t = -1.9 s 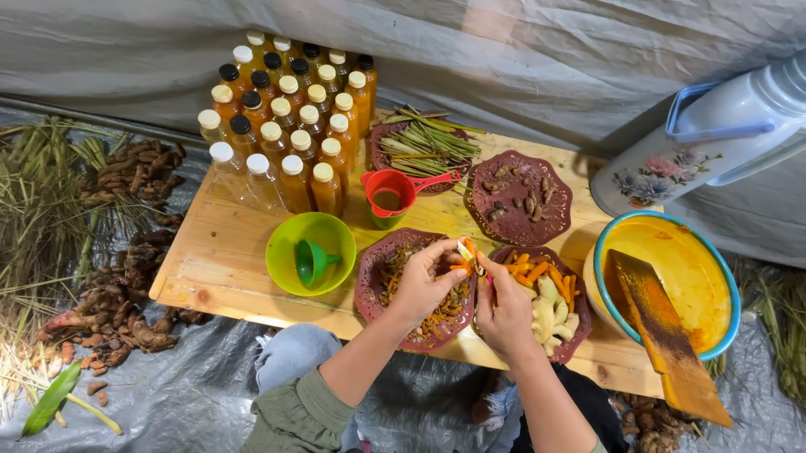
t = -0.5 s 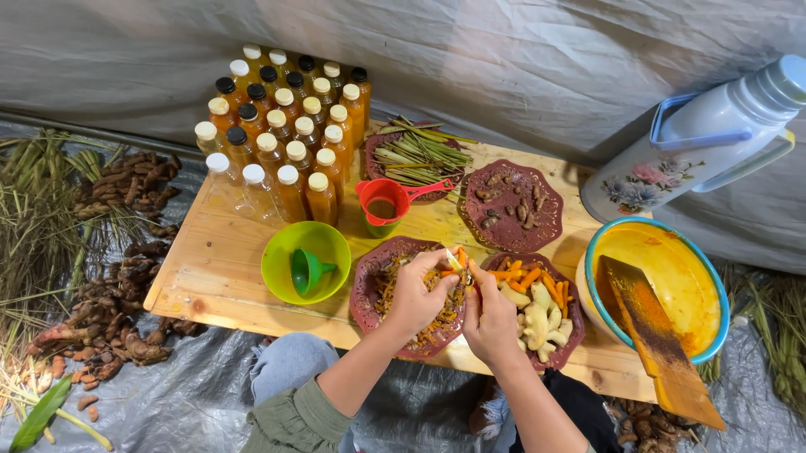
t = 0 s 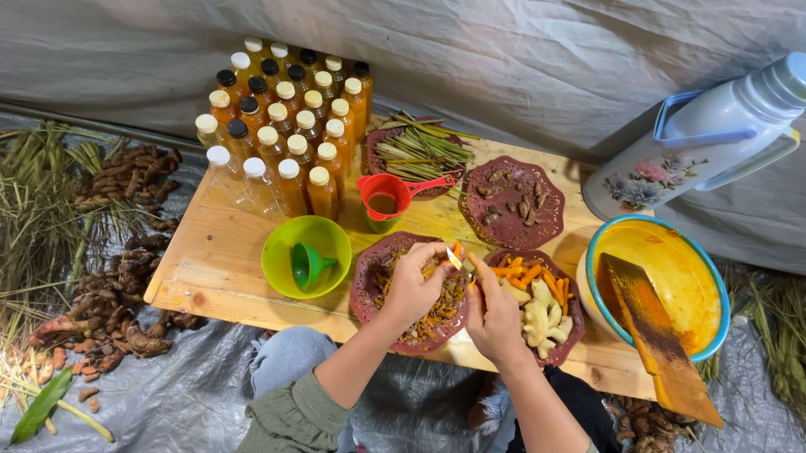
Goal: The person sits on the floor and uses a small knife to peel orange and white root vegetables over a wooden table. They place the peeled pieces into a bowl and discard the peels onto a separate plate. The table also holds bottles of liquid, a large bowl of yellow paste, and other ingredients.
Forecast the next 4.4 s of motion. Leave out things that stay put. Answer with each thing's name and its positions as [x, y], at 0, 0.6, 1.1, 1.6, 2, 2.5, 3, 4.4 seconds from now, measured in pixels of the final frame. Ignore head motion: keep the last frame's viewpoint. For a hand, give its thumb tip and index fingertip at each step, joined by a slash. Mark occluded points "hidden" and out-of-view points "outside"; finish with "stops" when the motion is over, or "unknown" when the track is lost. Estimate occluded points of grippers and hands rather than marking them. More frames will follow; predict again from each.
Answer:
small paring knife: [461, 267] [463, 266] [470, 264] [468, 265] [470, 265] [473, 264] [485, 255] [451, 283]
left hand: [449, 265]/[458, 249] [457, 267]/[463, 256] [464, 274]/[465, 270] [457, 268]/[464, 266] [454, 265]/[467, 260] [458, 271]/[467, 274] [456, 267]/[469, 259] [440, 257]/[454, 250]
right hand: [474, 287]/[468, 254] [479, 287]/[469, 258] [483, 285]/[476, 259] [481, 284]/[472, 255] [485, 285]/[477, 252] [485, 283]/[475, 256] [492, 274]/[486, 250] [469, 302]/[464, 266]

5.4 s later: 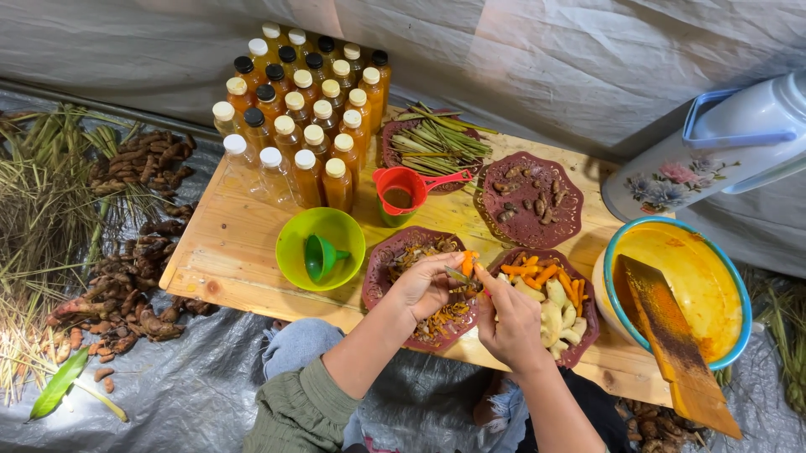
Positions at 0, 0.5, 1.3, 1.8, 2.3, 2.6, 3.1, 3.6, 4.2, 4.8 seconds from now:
left hand: [461, 255]/[466, 255] [465, 267]/[475, 260] [457, 255]/[467, 246] [463, 264]/[472, 252] [452, 249]/[465, 234] [454, 253]/[468, 243] [454, 259]/[470, 254] [454, 258]/[470, 252] [460, 268]/[476, 263] [459, 269]/[478, 264]

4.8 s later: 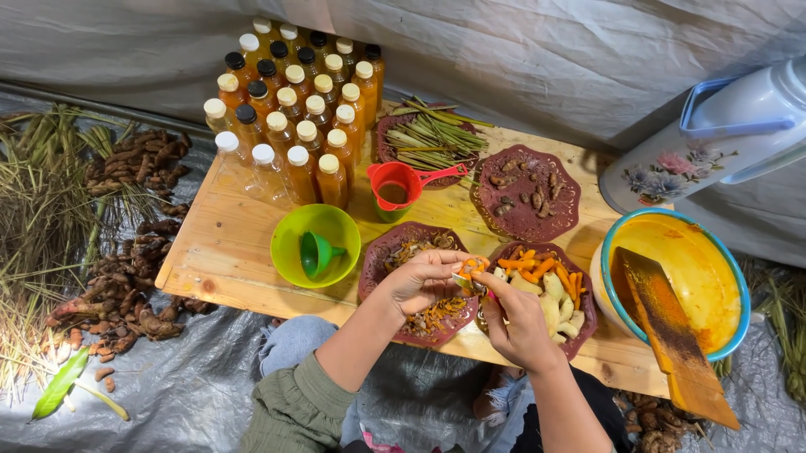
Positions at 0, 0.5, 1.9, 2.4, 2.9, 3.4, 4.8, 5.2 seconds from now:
orange turmeric root piece: [472, 269] [465, 257] [465, 250] [460, 246] [469, 253] [462, 247] [474, 247] [473, 250]
small paring knife: [470, 286] [470, 277] [469, 274] [467, 273] [472, 270] stops
left hand: [457, 264]/[476, 259] [454, 263]/[469, 244] [459, 256]/[463, 232] [454, 252]/[459, 227] [463, 263]/[468, 236] [457, 253]/[460, 227] [468, 259]/[473, 229] [467, 259]/[473, 230]
right hand: [487, 294]/[471, 267] [488, 295]/[478, 256] [491, 291]/[480, 253] stops

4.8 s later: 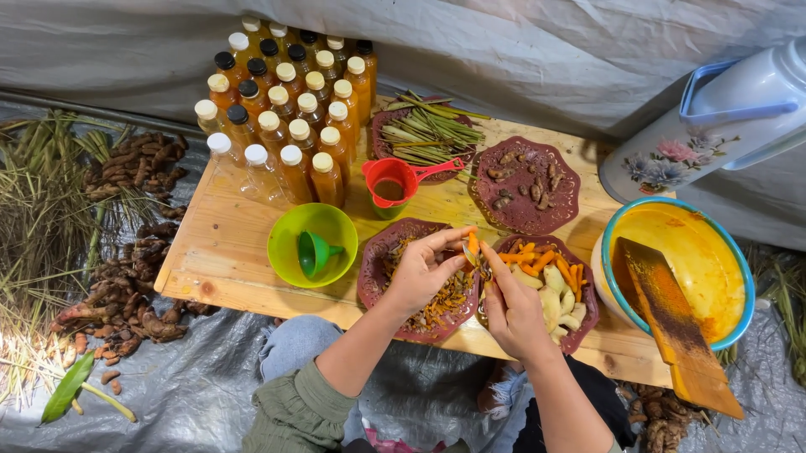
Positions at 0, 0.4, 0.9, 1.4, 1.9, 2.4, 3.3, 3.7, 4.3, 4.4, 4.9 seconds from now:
orange turmeric root piece: [472, 244] [471, 247] [476, 256] [471, 251] [451, 235] [453, 240] [455, 256] [454, 265] stops
small paring knife: [476, 263] [473, 264] [481, 261] [479, 252] [487, 262] [457, 262] [458, 283] [455, 290] [455, 297] stops
left hand: [467, 257]/[471, 226] [465, 256]/[470, 227] [475, 266]/[481, 236] [466, 257]/[471, 231] [441, 236]/[446, 213] [443, 237]/[450, 221] [443, 251]/[467, 242] [441, 268]/[469, 255] [444, 275]/[471, 259] stops
right hand: [492, 286]/[479, 245] [490, 288]/[478, 246] [497, 281]/[483, 250] [488, 270]/[478, 245] [489, 269]/[489, 235] [477, 286]/[462, 258] [480, 297]/[460, 268] [476, 308]/[466, 268] stops

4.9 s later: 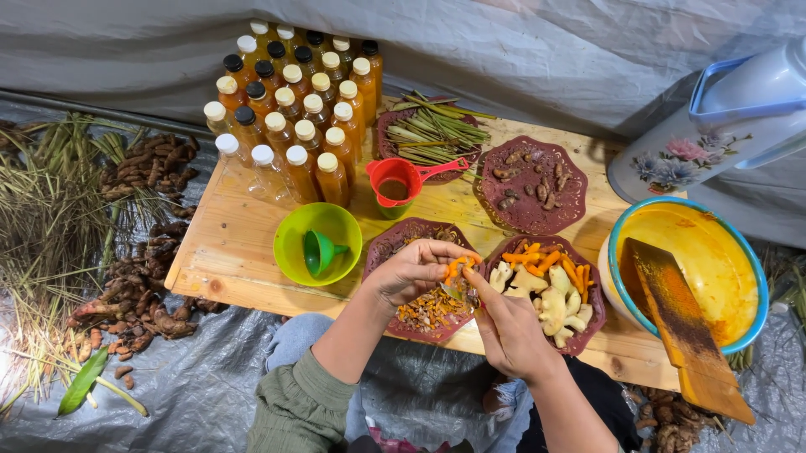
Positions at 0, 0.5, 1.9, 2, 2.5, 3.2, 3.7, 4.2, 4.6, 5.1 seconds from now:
orange turmeric root piece: [458, 267] [460, 270] [457, 273] [457, 273] [464, 267] [459, 258] [462, 259] [462, 256] [464, 258] [458, 249]
small paring knife: [462, 293] [460, 298] [461, 295] [462, 295] [475, 275] [460, 282] [461, 280] [459, 276] [461, 268] [476, 267]
left hand: [445, 275]/[473, 257] [446, 280]/[475, 262] [446, 280]/[472, 263] [447, 279]/[472, 262] [453, 264]/[470, 248] [448, 262]/[464, 241] [454, 270]/[466, 247] [453, 266]/[465, 244] [453, 263]/[464, 245] [453, 249]/[457, 227]
right hand: [479, 313]/[469, 269] [479, 318]/[467, 273] [481, 317]/[469, 271] [483, 317]/[470, 270] [490, 294]/[472, 260] [483, 307]/[471, 262] [484, 300]/[474, 264] [481, 298]/[472, 263] [485, 294]/[473, 260] [489, 285]/[476, 247]

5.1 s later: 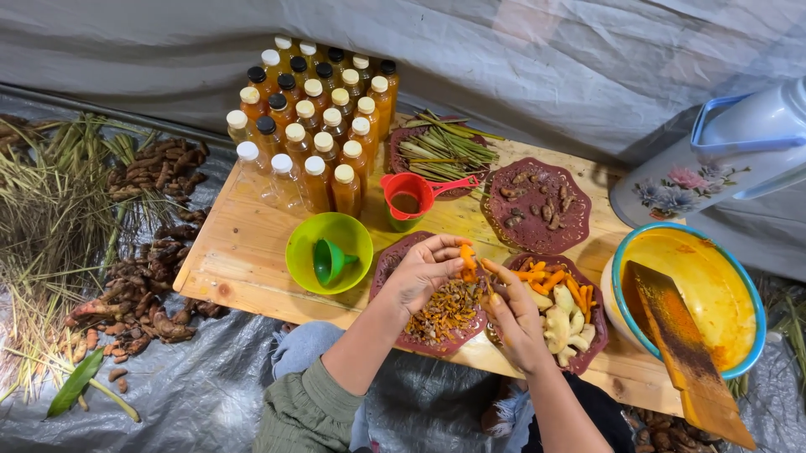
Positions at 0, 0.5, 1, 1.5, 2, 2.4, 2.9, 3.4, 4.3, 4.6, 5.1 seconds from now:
left hand: [463, 261]/[466, 240] [457, 257]/[468, 240] [459, 259]/[465, 242] [463, 255]/[469, 242] [462, 260]/[471, 245] [466, 263]/[475, 247] [472, 270]/[481, 254] [476, 272]/[482, 253] [472, 271]/[475, 245] [469, 270]/[472, 244] [472, 276]/[475, 248]

